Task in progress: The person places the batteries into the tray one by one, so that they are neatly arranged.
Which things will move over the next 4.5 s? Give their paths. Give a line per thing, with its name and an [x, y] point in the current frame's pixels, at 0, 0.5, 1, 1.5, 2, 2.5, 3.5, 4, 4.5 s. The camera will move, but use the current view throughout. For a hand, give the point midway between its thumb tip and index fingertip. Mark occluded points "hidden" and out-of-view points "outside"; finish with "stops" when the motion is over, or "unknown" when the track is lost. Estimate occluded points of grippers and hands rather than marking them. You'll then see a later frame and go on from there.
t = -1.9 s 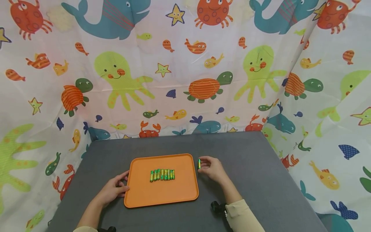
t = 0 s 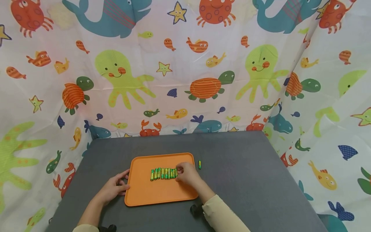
green and gold battery: [200, 164] [200, 164] [200, 164] [200, 164] [200, 164] [200, 164] [201, 164] [197, 160] [191, 160]
right hand: [177, 171] [177, 172] [183, 166] [195, 157] [201, 161] [200, 165] [201, 163] [197, 160] [191, 159]

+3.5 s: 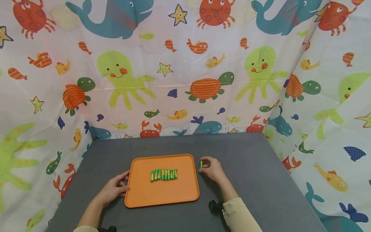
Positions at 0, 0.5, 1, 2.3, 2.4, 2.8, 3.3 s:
green and gold battery: [201, 164] [197, 160] [191, 160] [178, 171] stops
right hand: [201, 164] [197, 160] [191, 159] [178, 171] stops

